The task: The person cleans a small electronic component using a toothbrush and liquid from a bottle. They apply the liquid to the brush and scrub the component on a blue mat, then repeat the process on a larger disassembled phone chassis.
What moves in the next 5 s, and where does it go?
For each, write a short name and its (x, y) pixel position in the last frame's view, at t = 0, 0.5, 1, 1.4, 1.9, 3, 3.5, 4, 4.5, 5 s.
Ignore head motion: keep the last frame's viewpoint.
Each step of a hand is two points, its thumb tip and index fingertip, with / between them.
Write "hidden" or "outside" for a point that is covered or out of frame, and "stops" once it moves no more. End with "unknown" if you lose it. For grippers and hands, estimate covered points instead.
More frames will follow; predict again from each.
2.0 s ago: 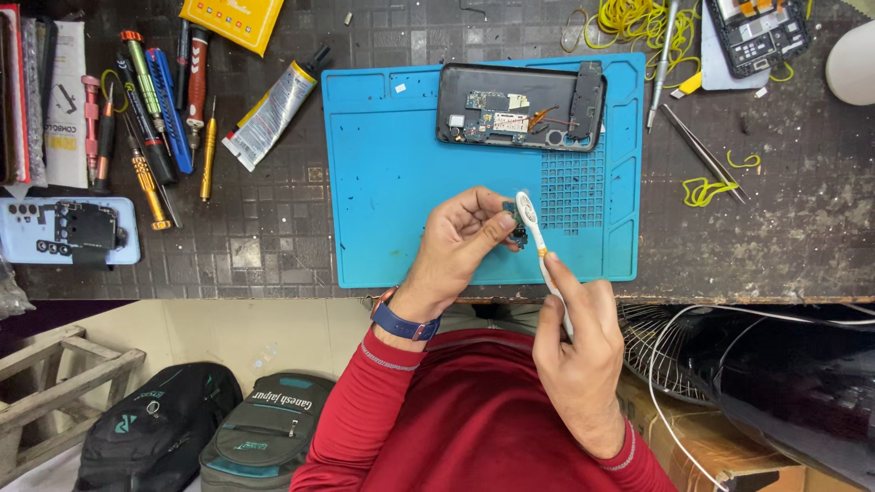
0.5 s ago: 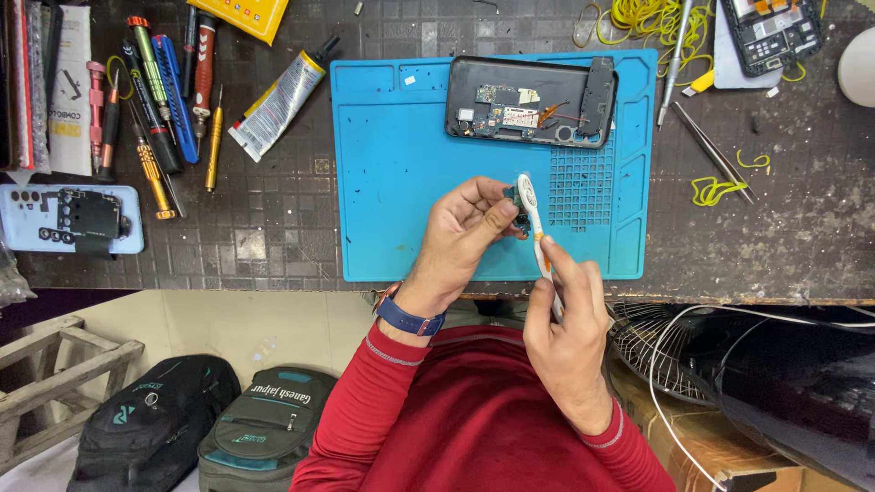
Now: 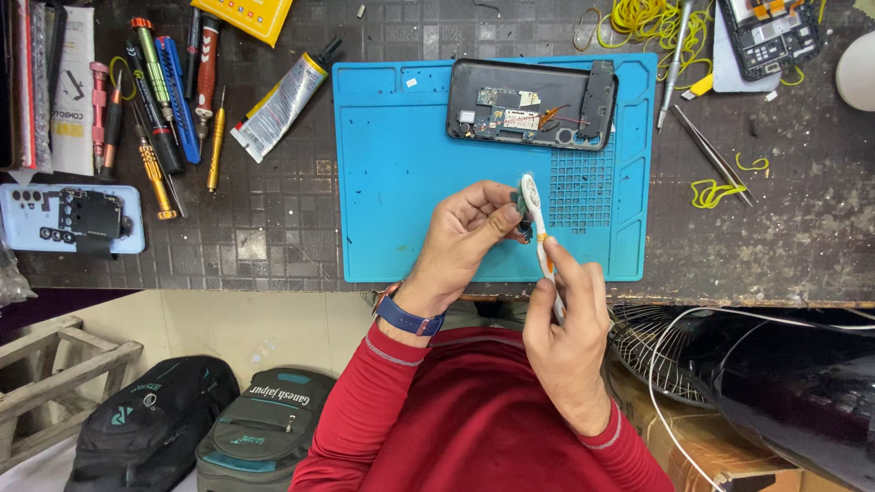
left hand: (513, 210)/(522, 202) (505, 208)/(521, 196) (506, 208)/(512, 201) (507, 209)/(510, 204) (507, 208)/(510, 203) (504, 203)/(518, 195) (507, 207)/(521, 200) (513, 213)/(521, 207) (526, 221)/(533, 206) (515, 209)/(524, 197)

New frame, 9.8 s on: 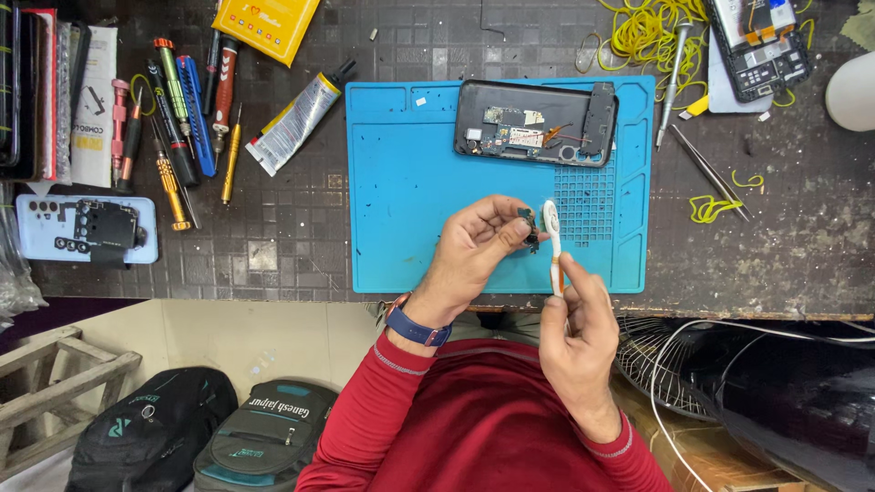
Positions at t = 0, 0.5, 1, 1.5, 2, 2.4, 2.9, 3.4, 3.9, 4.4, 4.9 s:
white and orange toothbrush: (556, 256) (546, 255) (548, 255) (551, 259) (544, 263) (538, 271) (542, 269) (556, 275) (543, 269) (541, 263) (541, 262)

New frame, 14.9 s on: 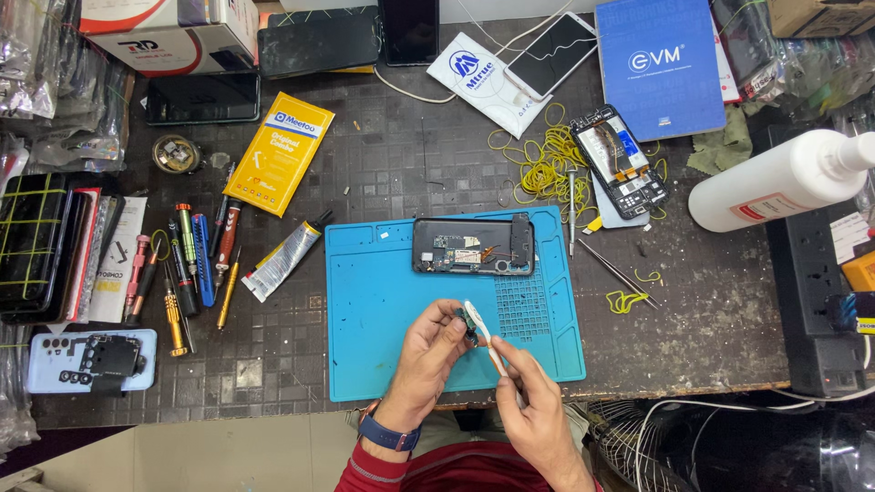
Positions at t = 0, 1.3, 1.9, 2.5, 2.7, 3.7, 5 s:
white and orange toothbrush: (489, 344) (486, 347) (489, 348) (494, 351) (490, 354) (506, 356) (538, 339)
right hand: (502, 379)/(496, 339) (502, 382)/(493, 344) (504, 382)/(495, 343) (506, 386)/(497, 347) (505, 390)/(497, 350) (520, 399)/(511, 358) (548, 380)/(547, 338)

